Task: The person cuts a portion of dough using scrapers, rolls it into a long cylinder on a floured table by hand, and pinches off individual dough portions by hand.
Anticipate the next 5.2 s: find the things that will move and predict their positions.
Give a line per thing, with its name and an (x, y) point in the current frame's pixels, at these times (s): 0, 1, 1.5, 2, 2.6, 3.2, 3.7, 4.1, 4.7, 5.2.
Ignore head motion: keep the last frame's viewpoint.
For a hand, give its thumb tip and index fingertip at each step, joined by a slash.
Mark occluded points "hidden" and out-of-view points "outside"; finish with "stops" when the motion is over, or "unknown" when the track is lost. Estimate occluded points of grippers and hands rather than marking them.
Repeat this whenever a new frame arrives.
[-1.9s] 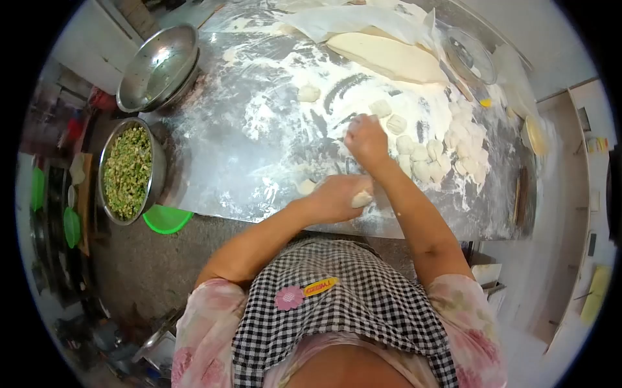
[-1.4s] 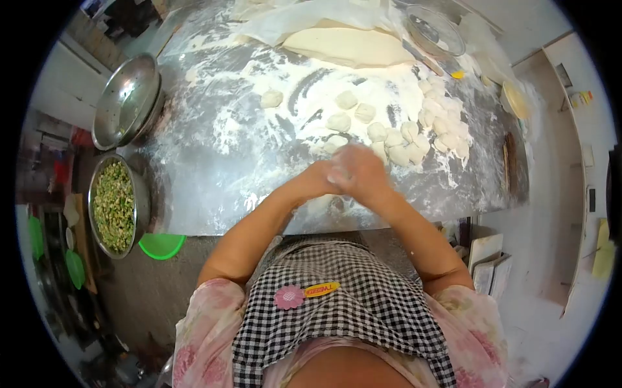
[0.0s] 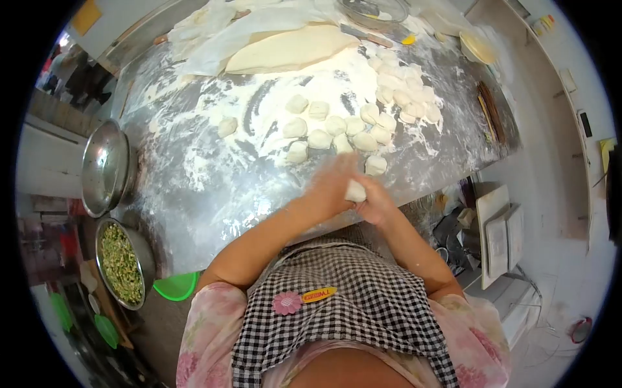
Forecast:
bunch of dough portions: (335, 131) (335, 131) (335, 131) (332, 139) (376, 144) (357, 127) (344, 134) (308, 143) (310, 157) (302, 167)
short dough roll: (355, 191) (460, 217) hidden hidden hidden hidden hidden hidden hidden hidden
left hand: (355, 189)/(353, 169) (448, 218)/(462, 195) (276, 142)/(260, 126) (300, 105)/(302, 102) (385, 154)/(388, 125) (359, 150)/(350, 121) (379, 175)/(382, 145) (290, 153)/(275, 136) (280, 158)/(267, 147) (303, 158)/(283, 139)
right hand: (357, 171)/(350, 169) (392, 122)/(393, 123) (410, 69)/(387, 72) (317, 98)/(313, 101) (395, 137)/(407, 123) (366, 104)/(371, 86) (387, 120)/(389, 102) (347, 150)/(336, 129) (378, 61)/(383, 53) (326, 173)/(308, 140)

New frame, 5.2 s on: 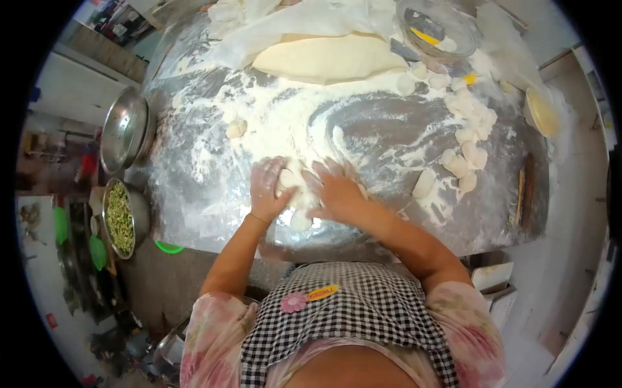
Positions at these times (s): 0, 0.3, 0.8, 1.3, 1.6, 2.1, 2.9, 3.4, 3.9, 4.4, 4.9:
steel cleaver: hidden hidden hidden hidden hidden hidden hidden hidden hidden (450, 29) (484, 58)
round metal sieve: (436, 30) (436, 30) (436, 30) (436, 30) (436, 30) (436, 30) (454, 19) outside stops
yellow-handled dough scraper: (425, 29) (425, 29) (425, 29) (425, 29) (425, 29) (425, 29) (447, 23) (396, 4) stops
bunch of dough portions: (299, 189) (321, 197) (356, 195) (409, 136) (436, 141) (435, 131) stops
left hand: (296, 187)/(283, 161) (319, 209)/(316, 178) (344, 218)/(339, 174) (410, 160)/(396, 128) (442, 158)/(436, 129) (357, 141)/(347, 121) (352, 140)/(348, 127) (353, 141)/(348, 125) (356, 141)/(348, 123) (353, 141)/(347, 122) (352, 146)/(345, 125)
right hand: (310, 212)/(304, 173) (327, 210)/(328, 179) (411, 197)/(414, 161) (435, 153)/(432, 135) (445, 116)/(446, 96) (418, 57)/(419, 54) (476, 46)/(468, 48) (424, 29)/(423, 35) (456, 32)/(456, 30) (459, 49)/(465, 47) (510, 101)/(513, 86)

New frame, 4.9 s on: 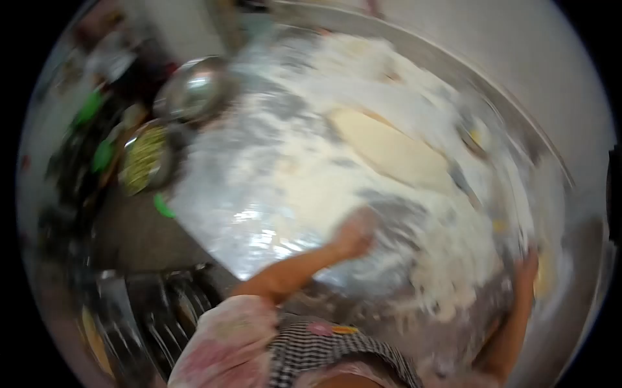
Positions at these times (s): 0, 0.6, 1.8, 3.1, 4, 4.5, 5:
large dough slab: (391, 150) (391, 150) (402, 156) (392, 154) (383, 155) (400, 159) (395, 153)
steel cleaver: (520, 213) (360, 224) (333, 244) (333, 244) (333, 244) (333, 244) (349, 201)
left hand: (371, 237)/(376, 218) (306, 198)/(308, 192) (378, 134)/(372, 132) (441, 162)/(444, 148) (440, 176)/(440, 155) (342, 136)/(346, 118) (332, 107)/(340, 98)
right hand: (520, 260)/(531, 248) (379, 264)/(386, 251) (348, 142)/(353, 130) (422, 167)/(425, 153) (438, 167)/(443, 155) (366, 260)/(370, 243) (372, 238)/(374, 223)

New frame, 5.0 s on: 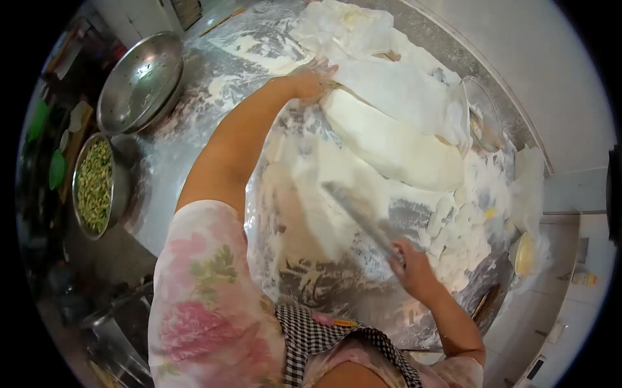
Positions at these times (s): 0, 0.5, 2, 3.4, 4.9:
large dough slab: (391, 144) (394, 131) (399, 134) stops
steel cleaver: (360, 219) (358, 105) (403, 147) (434, 177) (479, 133)
left hand: (324, 93)/(333, 81) (332, 63)/(341, 49) (386, 143)/(381, 137) (421, 184)/(418, 181) (326, 178)/(342, 157)
right hand: (392, 262)/(392, 244) (385, 135)/(392, 132) (437, 157)/(435, 158) (457, 187)/(454, 187) (441, 207)/(444, 190)

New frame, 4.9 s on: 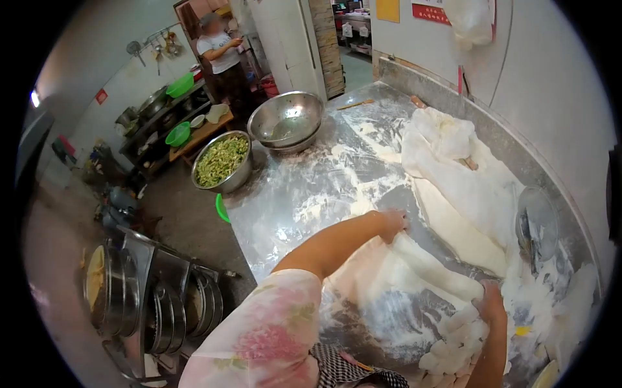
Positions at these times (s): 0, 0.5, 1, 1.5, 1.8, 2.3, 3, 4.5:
long dough strip: (432, 269) (399, 275) (314, 314) (314, 314) (314, 314) (314, 314) (336, 299) (337, 310)
small dough lump: hidden hidden (352, 221) (365, 206) (341, 202) (368, 194) (407, 182) (407, 182)
left hand: (387, 242)/(405, 232) (328, 233)/(346, 219) (331, 227)/(347, 206) (362, 208)/(365, 200) (339, 204)/(340, 198) (405, 207)/(416, 176) (295, 271)/(315, 259) (298, 300)/(326, 282)
right hand: (473, 302)/(481, 286) (463, 344)/(477, 329) (371, 362)/(381, 356) (345, 294)/(351, 281) (391, 252)/(388, 245) (397, 347)/(410, 333) (386, 340)/(404, 328) (362, 320)/(390, 312)

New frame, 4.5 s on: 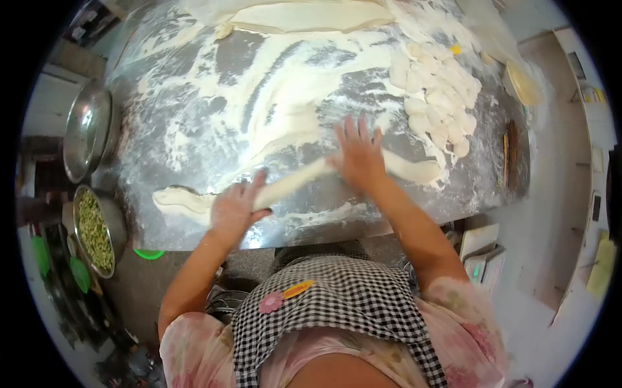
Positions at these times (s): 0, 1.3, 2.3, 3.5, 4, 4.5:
long dough strip: (301, 177) (347, 175) (339, 162) (326, 185) (294, 189) (283, 188)
left hand: (268, 215)/(262, 171) (350, 161)/(329, 132) (395, 210)/(408, 180) (424, 197)/(429, 184) (394, 201)/(398, 182) (375, 187)/(384, 161)
right hand: (329, 157)/(340, 124) (409, 173)/(425, 146) (428, 186)/(427, 174) (433, 152)/(430, 149) (398, 179)/(399, 173) (389, 168)/(379, 170)

